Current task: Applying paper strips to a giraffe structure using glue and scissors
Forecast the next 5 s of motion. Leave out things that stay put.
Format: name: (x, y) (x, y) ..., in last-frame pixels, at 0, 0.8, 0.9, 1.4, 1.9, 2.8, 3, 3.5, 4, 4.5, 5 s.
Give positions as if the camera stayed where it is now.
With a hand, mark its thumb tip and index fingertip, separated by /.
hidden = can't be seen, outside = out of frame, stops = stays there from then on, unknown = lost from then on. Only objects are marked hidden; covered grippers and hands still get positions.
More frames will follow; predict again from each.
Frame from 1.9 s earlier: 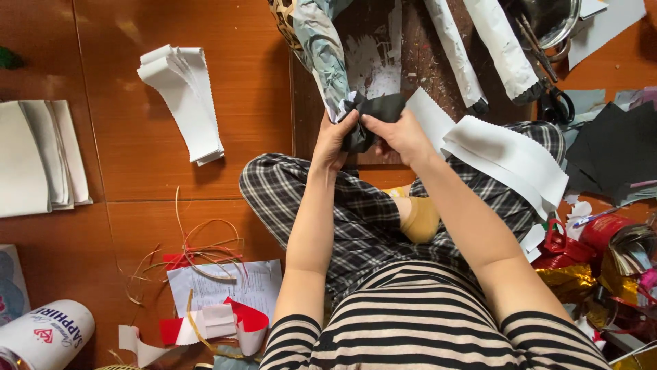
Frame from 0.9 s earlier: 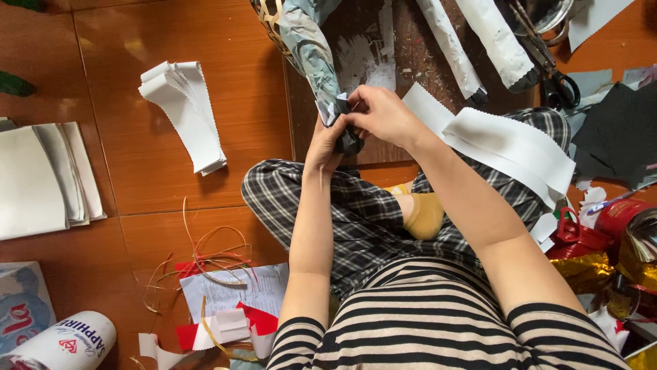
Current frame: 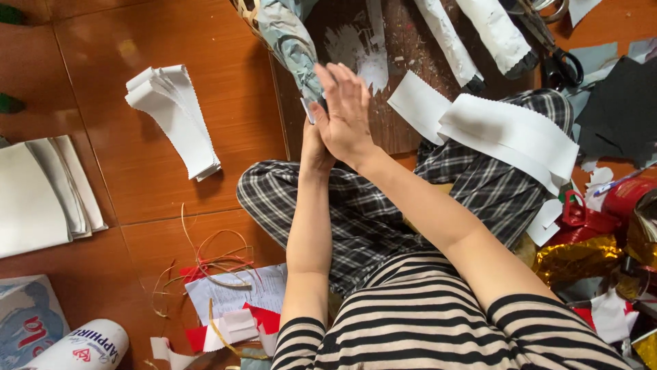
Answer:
paper-covered bamboo giraffe frame with white legs: (293, 12) outside outside outside outside outside outside outside outside stops
white serrated paper strip: (513, 134) (518, 144) (528, 148) (609, 2) (591, 85) (577, 186) (517, 181) (395, 152) (340, 126) (333, 106) (335, 106)
left hand: (336, 114)/(331, 93) (328, 104)/(326, 112) (329, 104)/(324, 104) (328, 98)/(321, 100) (328, 115)/(326, 95) (310, 99)/(326, 97) (299, 102)/(320, 98) (265, 127)/(298, 116) (310, 119)/(312, 125) (308, 125)/(310, 133) (311, 128)/(303, 104)
right hand: (308, 102)/(315, 66) (422, 119)/(439, 101) (425, 113)/(426, 112) outside outside/(482, 2) (359, 123)/(336, 99) (329, 143)/(309, 129) (326, 147)/(311, 132) (353, 158)/(351, 174) (348, 103)/(355, 120) (344, 111)/(361, 142)

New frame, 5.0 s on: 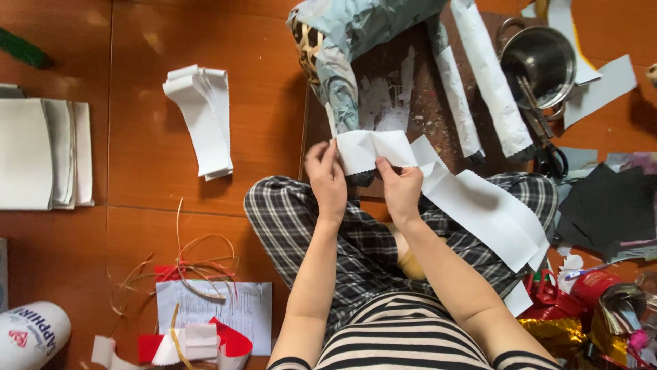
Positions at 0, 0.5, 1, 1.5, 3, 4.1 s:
paper-covered bamboo giraffe frame with white legs: (370, 18) (382, 16) (375, 27) (383, 18) (343, 30) (352, 30)
white serrated paper strip: (380, 150) (387, 149) (425, 143) (430, 145) (407, 112) (342, 143)
left hand: (336, 161)/(336, 138) (371, 161)/(360, 151) (367, 163)/(355, 157) (336, 155)/(369, 158) (369, 155)/(352, 144) (374, 170)/(319, 141)
right hand: (374, 154)/(384, 186) (373, 162)/(377, 168) (377, 193)/(382, 160) (339, 161)/(365, 126) (372, 138)/(377, 134) (328, 130)/(332, 133)

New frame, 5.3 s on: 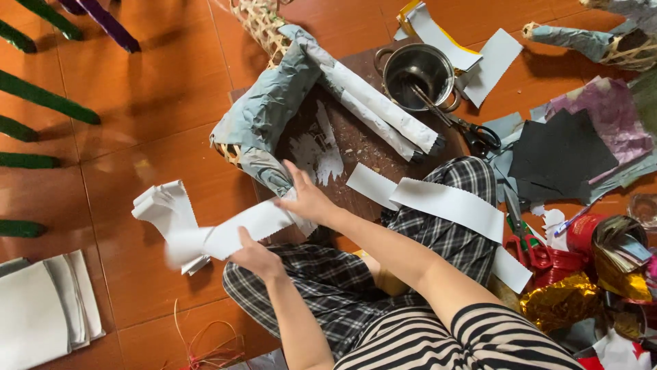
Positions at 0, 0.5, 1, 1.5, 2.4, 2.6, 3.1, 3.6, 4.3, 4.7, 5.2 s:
paper-covered bamboo giraffe frame with white legs: (272, 101) (259, 108) (253, 105) (242, 121) (230, 129) (245, 129) (262, 129) (255, 129) (257, 124) (247, 116) (271, 117)
small black paper piece: (320, 234) (318, 231) (314, 232) (310, 231) (298, 242) (312, 243) (326, 248) (320, 245) (320, 246) (305, 244) (321, 248)
white serrated paper strip: (241, 230) (285, 172) (327, 160) (321, 164) (286, 152) (310, 153) (333, 159) (302, 192) (304, 212) (290, 203) (287, 202)
left hand: (233, 217)/(227, 228) (294, 191)/(264, 188) (302, 196)/(282, 193) (307, 196)/(274, 189) (296, 173)/(252, 158) (288, 192)/(286, 190) (317, 198)/(295, 193) (311, 199)/(278, 189) (273, 177)/(241, 169) (245, 160)/(236, 145) (246, 150)/(229, 144)
right hand: (270, 203)/(284, 160) (290, 184)/(302, 191) (357, 122)/(370, 131) (270, 194)/(286, 173) (271, 192)/(284, 185) (287, 175)/(299, 179) (342, 132)/(351, 127) (265, 190)/(285, 160) (299, 174)/(278, 180) (288, 187)/(281, 223) (276, 215)/(285, 201)

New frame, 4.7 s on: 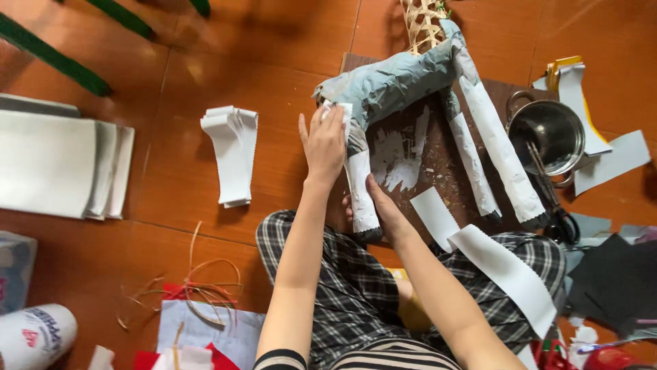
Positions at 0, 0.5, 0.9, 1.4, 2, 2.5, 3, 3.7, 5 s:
paper-covered bamboo giraffe frame with white legs: (390, 84) (396, 91) (400, 54) (299, 28) (300, 41) (283, 104) (263, 14) stops
small black paper piece: (369, 235) (385, 248) (379, 213) (377, 238) (379, 239) (370, 225) (341, 200) stops
white serrated paper strip: (359, 185) (360, 184) (361, 128) (357, 124) (356, 129) (347, 147) (330, 115) stops
white serrated paper strip: (503, 267) (503, 267) (503, 267) (503, 267) (503, 267) (503, 267) (488, 264) (501, 327) (481, 301)
white serrated paper strip: hidden hidden hidden hidden hidden hidden hidden (557, 329) (519, 322)
left hand: (345, 123)/(343, 104) (353, 115)/(342, 100) (335, 192)/(337, 171) (321, 215)/(270, 176) (317, 216)/(273, 182) (239, 229)/(231, 189) (377, 255)/(376, 232) (470, 294)/(474, 266) (419, 282)/(410, 286)
right hand: (373, 171)/(344, 200) (356, 193)/(360, 182) (373, 182)/(371, 146) (359, 211)/(368, 157) (364, 206)/(366, 160) (400, 201)/(400, 191) (468, 252)/(480, 248) (484, 293)/(478, 266) (457, 259)/(453, 267)

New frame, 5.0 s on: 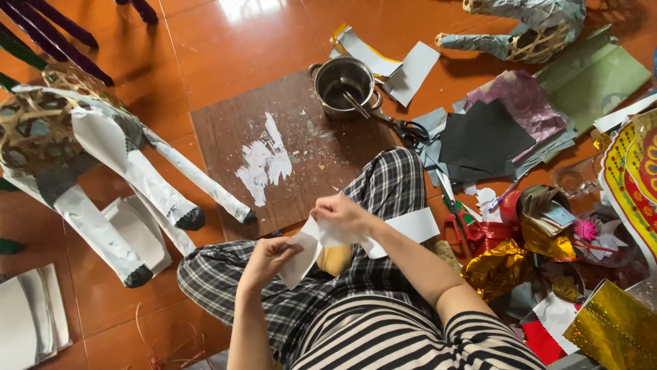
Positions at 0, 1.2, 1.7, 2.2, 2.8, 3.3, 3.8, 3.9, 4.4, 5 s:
white serrated paper strip: (344, 232) (287, 214) (275, 166) (276, 166) (271, 164) (262, 170) (254, 170) (252, 170) (258, 169) (238, 163)
white serrated paper strip: (406, 228) (299, 249) (287, 184) stops
glue chopsticks: (357, 105) (357, 105) (357, 105) (368, 89) (342, 115) (248, 134) (249, 152) (234, 134) (283, 208) (296, 193)
left hand: (303, 251)/(299, 258) (297, 211)/(276, 188) (291, 208)/(281, 202) (286, 210)/(280, 208) (282, 200)/(276, 202) (285, 208)/(283, 209) (283, 207)/(283, 209) (281, 206)/(282, 208) (276, 204)/(282, 204) (254, 188)/(259, 196)
right hand: (312, 214)/(319, 223) (282, 198)/(293, 203) (328, 97)/(328, 94) (365, 100)/(369, 94) (367, 136)/(364, 132) (281, 151)/(266, 138) (289, 178)/(278, 165) (267, 155)/(257, 142) (324, 233)/(311, 220) (339, 218)/(319, 203)

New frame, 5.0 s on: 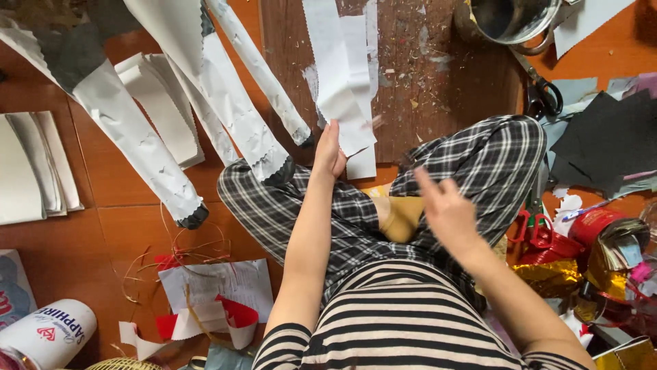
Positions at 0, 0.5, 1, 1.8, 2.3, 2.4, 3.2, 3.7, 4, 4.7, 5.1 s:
paper-covered bamboo giraffe frame with white legs: (113, 21) (113, 21) (113, 21) (113, 21) (113, 21) (113, 21) (113, 21) outside outside outside outside
small black paper piece: (280, 173) (280, 173) (280, 173) (280, 173) (280, 173) (280, 173) (280, 173) (280, 173) (280, 173) (311, 178) (310, 185)
white serrated paper strip: (228, 87) (228, 87) (228, 87) (228, 87) (228, 87) (228, 87) (228, 87) (228, 87) (228, 87) (275, 108) (272, 117)
white serrated paper strip: (338, 77) (339, 87) (348, 134) (162, 63) (144, 72) (148, 62) (171, 47) (100, 36) (52, 43) (109, 54) (108, 63)
glue chopsticks: (402, 156) (527, 43) (529, 99) stops
left hand: (335, 110)/(330, 114) (344, 135)/(349, 127) (342, 151)/(346, 128) (110, 92)/(119, 101) (61, 108)/(53, 107) (86, 100)/(91, 114) (124, 45)/(130, 37) (137, 79)/(123, 41) (64, 46)/(52, 32) (65, 22)/(82, 28) (53, 13)/outside
right hand: (423, 190)/(411, 165) (533, 88)/(543, 79) (361, 171)/(357, 163) outside outside outside (208, 4)/(214, 14) outside outside/(58, 33) (145, 47)/(124, 34) (141, 51)/(120, 42)

